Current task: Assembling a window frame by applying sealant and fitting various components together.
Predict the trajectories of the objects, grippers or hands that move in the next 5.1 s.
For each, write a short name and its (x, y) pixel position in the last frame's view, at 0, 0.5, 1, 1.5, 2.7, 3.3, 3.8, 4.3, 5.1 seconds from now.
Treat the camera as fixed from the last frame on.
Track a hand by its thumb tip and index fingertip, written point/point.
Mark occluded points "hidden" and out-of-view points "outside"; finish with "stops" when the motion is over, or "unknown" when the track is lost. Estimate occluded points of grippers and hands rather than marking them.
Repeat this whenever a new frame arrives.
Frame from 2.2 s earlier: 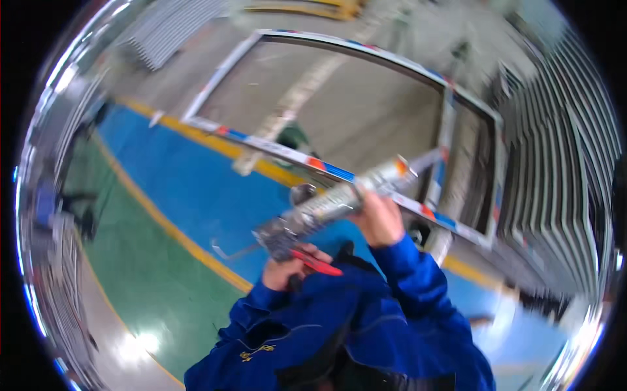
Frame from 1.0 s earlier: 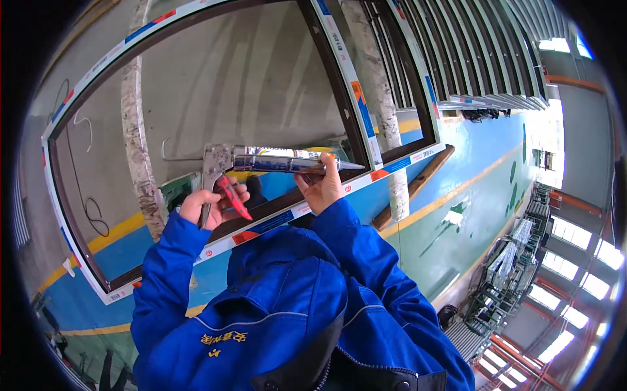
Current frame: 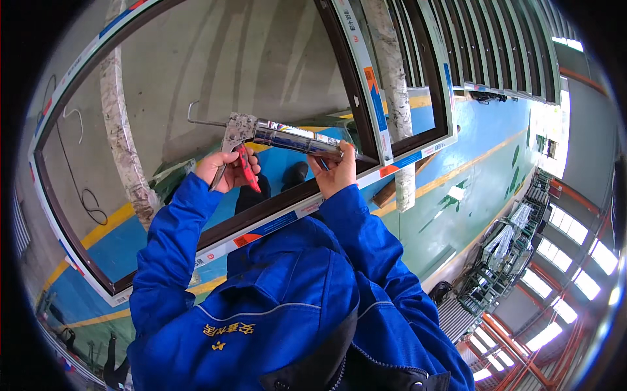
caulking gun with red trigger and sealant cartridge: (278, 136) (278, 137) (275, 138) (276, 138) (274, 137) (291, 136) (329, 136) (350, 150) (227, 156)
left hand: (233, 153)/(250, 152) (236, 157)/(243, 159) (237, 159)/(244, 162) (237, 158)/(242, 163) (234, 165)/(239, 171) (252, 173)/(250, 176) (312, 188)/(298, 186) (348, 212)/(331, 210) (221, 250)/(224, 227)
right hand: (344, 142)/(334, 146) (344, 145)/(333, 147) (342, 145)/(330, 146) (341, 143)/(327, 145) (341, 140)/(323, 141) (350, 143)/(331, 139) (363, 147)/(340, 141) (371, 153)/(344, 144) (344, 142)/(317, 136)

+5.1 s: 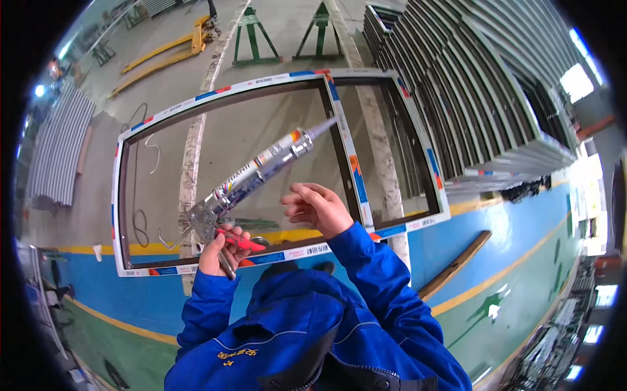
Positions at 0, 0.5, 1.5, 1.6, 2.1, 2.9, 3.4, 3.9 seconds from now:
caulking gun with red trigger and sealant cartridge: (245, 182) (265, 133) (286, 125) (287, 126) (284, 124) (283, 125) (281, 124) (279, 113)
left hand: (220, 235)/(229, 225) (264, 166)/(264, 157) (284, 146)/(289, 148) (284, 146)/(289, 150) (282, 143)/(286, 148) (281, 146)/(283, 150) (278, 145)/(281, 151) (278, 134)/(282, 141)
right hand: (310, 187)/(299, 186) (354, 167)/(371, 169) (358, 170)/(370, 174) stops

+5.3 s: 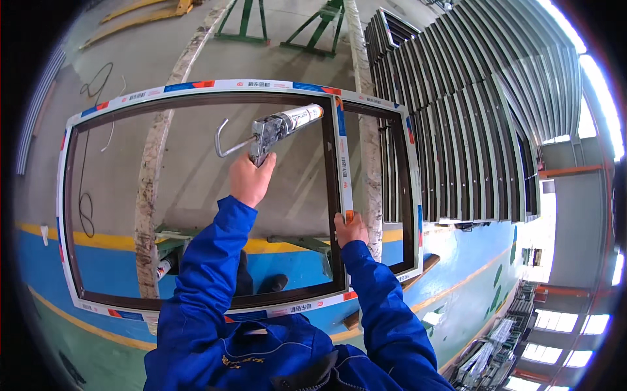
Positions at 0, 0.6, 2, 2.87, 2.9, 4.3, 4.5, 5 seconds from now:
caulking gun with red trigger and sealant cartridge: (283, 123) (262, 127) outside (107, 341) (107, 334) (108, 259) stops
left hand: (272, 155)/(266, 165) (256, 171)/(245, 166) outside (90, 350)/(97, 343) (90, 339)/(98, 334) (94, 270)/(102, 272) stops
right hand: (339, 215)/(351, 218) (336, 211)/(347, 215) outside (144, 364)/(133, 346) (144, 358)/(133, 339) (136, 259)/(131, 262) stops

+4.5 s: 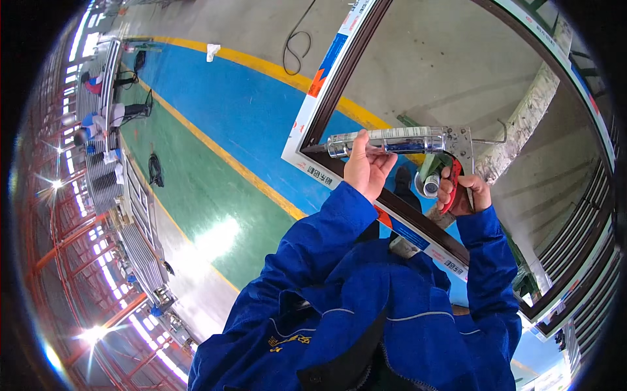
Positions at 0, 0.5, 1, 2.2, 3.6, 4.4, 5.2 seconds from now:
caulking gun with red trigger and sealant cartridge: (409, 141) (409, 138) (410, 138) (409, 139) (416, 208) (217, 135) (414, 32)
left hand: (362, 132)/(375, 142) (362, 132)/(376, 139) (362, 132)/(376, 138) (362, 134)/(378, 138) (359, 174)/(382, 172) (184, 121)/(198, 119) (241, 29)/(251, 33)
right hand: (464, 178)/(446, 172) (466, 178)/(447, 171) (465, 179)/(448, 172) (466, 184)/(450, 175) (431, 292)/(442, 247) (251, 209)/(256, 173) (328, 122)/(379, 96)

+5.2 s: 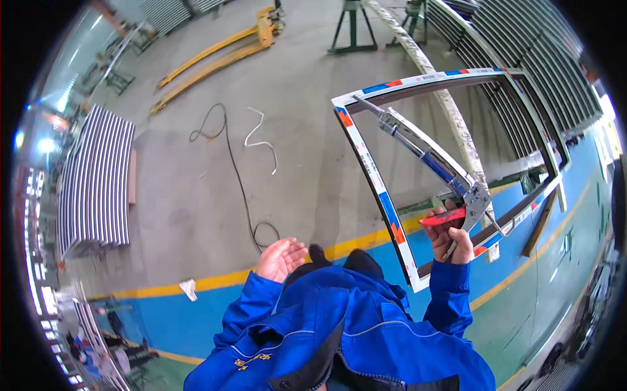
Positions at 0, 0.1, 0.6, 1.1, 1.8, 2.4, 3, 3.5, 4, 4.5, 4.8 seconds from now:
caulking gun with red trigger and sealant cartridge: (437, 159) (437, 158) (417, 145) (413, 142) (416, 124) (417, 124) (415, 124) (417, 125) (415, 123) (416, 118) (406, 111)
left hand: (284, 244)/(295, 242) (280, 238)/(290, 238) (277, 202)/(284, 206) (362, 152)/(366, 159) (373, 124)/(377, 136) (373, 123)/(377, 136) (374, 124)/(379, 136) (376, 124)/(381, 136) (373, 123)/(380, 134) (370, 119)/(380, 129) (362, 113)/(376, 122)
right hand: (453, 233)/(448, 203) (451, 226)/(447, 198) (442, 190)/(431, 176) (435, 186)/(423, 175) (431, 181)/(417, 172) (430, 180)/(419, 173) (431, 179)/(420, 175) (434, 178)/(424, 175) (433, 175)/(424, 173) (437, 168)/(428, 167) (425, 171)/(419, 162)

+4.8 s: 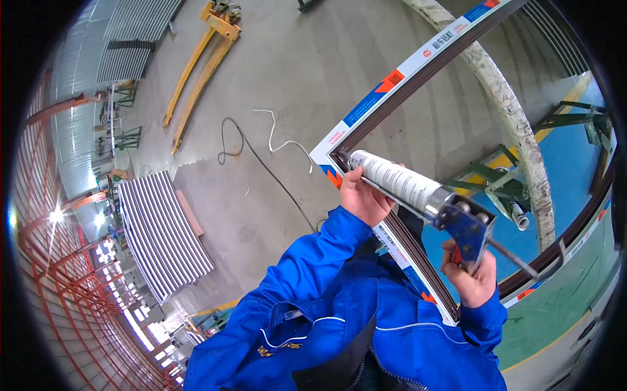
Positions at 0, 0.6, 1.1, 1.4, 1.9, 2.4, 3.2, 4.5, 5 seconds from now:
caulking gun with red trigger and sealant cartridge: (416, 194) (390, 229) (462, 365) outside (501, 309) (511, 237) (504, 232) stops
round stainless steel bowl: hidden hidden hidden (510, 243) (510, 243) (510, 243) (510, 243) (528, 209) (575, 296)
left hand: (358, 167)/(385, 161) (359, 189)/(395, 191) (434, 337)/(446, 335) (432, 347)/(435, 344) (455, 348)/(457, 344) (479, 334)/(481, 328) (556, 239)/(566, 218) (539, 259)/(552, 234) (571, 254)/(582, 238)
right hand: (451, 270)/(447, 246) (390, 310)/(396, 290) outside outside (485, 333)/(489, 330) (495, 260)/(496, 256) (504, 254)/(502, 249) (514, 219)/(512, 222) (558, 286)/(555, 288)

